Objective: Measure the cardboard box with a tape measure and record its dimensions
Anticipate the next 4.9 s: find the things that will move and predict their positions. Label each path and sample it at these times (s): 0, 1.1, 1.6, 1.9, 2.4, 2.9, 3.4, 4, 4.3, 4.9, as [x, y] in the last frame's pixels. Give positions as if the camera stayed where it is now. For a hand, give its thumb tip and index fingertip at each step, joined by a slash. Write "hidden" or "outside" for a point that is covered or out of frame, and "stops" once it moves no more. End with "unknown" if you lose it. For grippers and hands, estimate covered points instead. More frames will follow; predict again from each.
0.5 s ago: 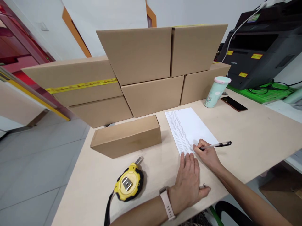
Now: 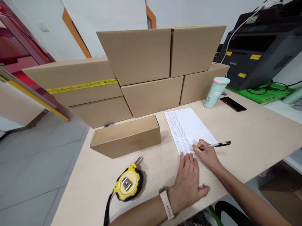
black and clear pen: [215, 145] [215, 145] [220, 147] [212, 150] [204, 153] stops
yellow and black tape measure: [129, 183] [129, 183] [129, 183] [129, 183] [129, 183] [132, 184] outside outside outside outside
small cardboard box with shipping label: [127, 136] [127, 136] [127, 136] [127, 136] [127, 136] [127, 136] [127, 144] [136, 179] stops
left hand: [212, 189]/[197, 158] [212, 189]/[197, 158] [212, 189]/[197, 159] [212, 189]/[197, 159] [211, 206]/[198, 168] [137, 201]/[123, 172] outside/[73, 224] outside/[119, 222] outside/[121, 219] outside/[53, 215]
right hand: [194, 145]/[201, 151] [195, 144]/[202, 150] [198, 141]/[201, 144] [210, 141]/[205, 135] [214, 139]/[214, 131] [200, 139]/[200, 128] [139, 138]/[137, 120] [170, 190]/[159, 177] [170, 175]/[173, 177] [165, 146]/[166, 147]

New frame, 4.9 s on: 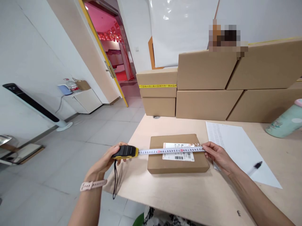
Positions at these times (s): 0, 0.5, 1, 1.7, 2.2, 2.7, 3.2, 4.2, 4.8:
yellow and black tape measure: [126, 152] [127, 152] [127, 153] [127, 154] [127, 156] [164, 213] [151, 201] [163, 192] [163, 194]
small cardboard box with shipping label: [177, 154] [177, 154] [177, 154] [177, 154] [177, 154] [177, 154] [171, 149] stops
left hand: [123, 146]/[130, 149] [123, 146]/[130, 149] [123, 147]/[130, 150] [122, 146]/[130, 151] [121, 152]/[129, 154] outside/[178, 190] [134, 203]/[157, 177] [157, 186]/[169, 175] [159, 193]/[171, 176]
right hand: [204, 146]/[203, 148] [201, 146]/[202, 147] [201, 146]/[202, 147] [201, 146]/[202, 147] [205, 148]/[206, 147] [217, 133]/[212, 132] [184, 163]/[181, 151] [177, 130]/[177, 133] [177, 131]/[177, 133]

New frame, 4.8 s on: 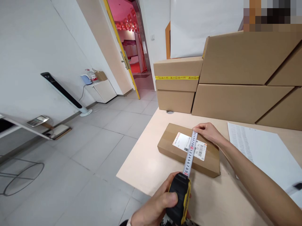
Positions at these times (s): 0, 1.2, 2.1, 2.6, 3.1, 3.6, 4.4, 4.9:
yellow and black tape measure: [179, 197] [179, 196] [152, 142] [157, 138] [191, 167] [196, 172] [193, 170] [193, 171]
small cardboard box with shipping label: [189, 149] [189, 149] [195, 141] [193, 127] stops
left hand: [176, 197]/[187, 178] [175, 198]/[186, 176] [150, 144]/[157, 130] [156, 136]/[167, 127] [191, 165]/[202, 159] [194, 170]/[208, 167] [183, 166]/[205, 168] [184, 168]/[205, 169]
right hand: [193, 129]/[193, 132] [193, 128]/[193, 130] [220, 162]/[222, 149] [214, 131]/[218, 126] [220, 111]/[210, 110] [202, 111]/[196, 117] [200, 112]/[197, 119] [200, 112]/[197, 119]

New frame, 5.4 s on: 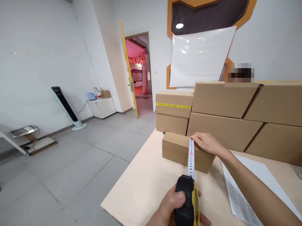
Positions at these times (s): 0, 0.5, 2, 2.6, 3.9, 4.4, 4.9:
yellow and black tape measure: [187, 200] [166, 216] [164, 179] stops
left hand: [181, 191]/[198, 193] outside/[172, 183] outside outside unknown
right hand: [193, 137]/[192, 143] [231, 181]/[228, 178] [277, 210]/[265, 207] [259, 209]/outside [261, 213]/outside [262, 214]/outside [264, 214]/outside

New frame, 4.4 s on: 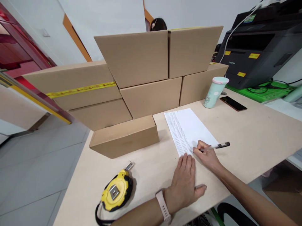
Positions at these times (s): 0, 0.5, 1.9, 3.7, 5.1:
black and clear pen: [215, 147] [215, 147] [217, 146] [207, 150] [207, 150]
yellow and black tape measure: [117, 191] [117, 191] [117, 191] hidden [130, 182]

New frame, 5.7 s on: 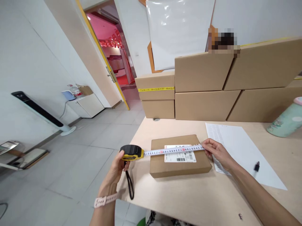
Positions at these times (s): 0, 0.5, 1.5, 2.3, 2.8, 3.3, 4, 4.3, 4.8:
yellow and black tape measure: [132, 153] [130, 155] [131, 154] [131, 153] [131, 162] [172, 210] [173, 205] [166, 201] [169, 181]
left hand: [126, 150]/[131, 154] [123, 152]/[129, 156] [122, 152]/[128, 155] [122, 151]/[129, 155] [122, 164]/[129, 157] outside/[184, 199] [162, 219]/[180, 187] [154, 200]/[175, 182] [160, 161]/[179, 170]
right hand: [202, 144]/[203, 148] [200, 145]/[203, 149] [200, 148]/[202, 150] [200, 149]/[202, 150] [208, 145]/[209, 145] [199, 125]/[199, 126] [179, 141]/[179, 144] [195, 168]/[186, 148] [189, 171]/[184, 159]

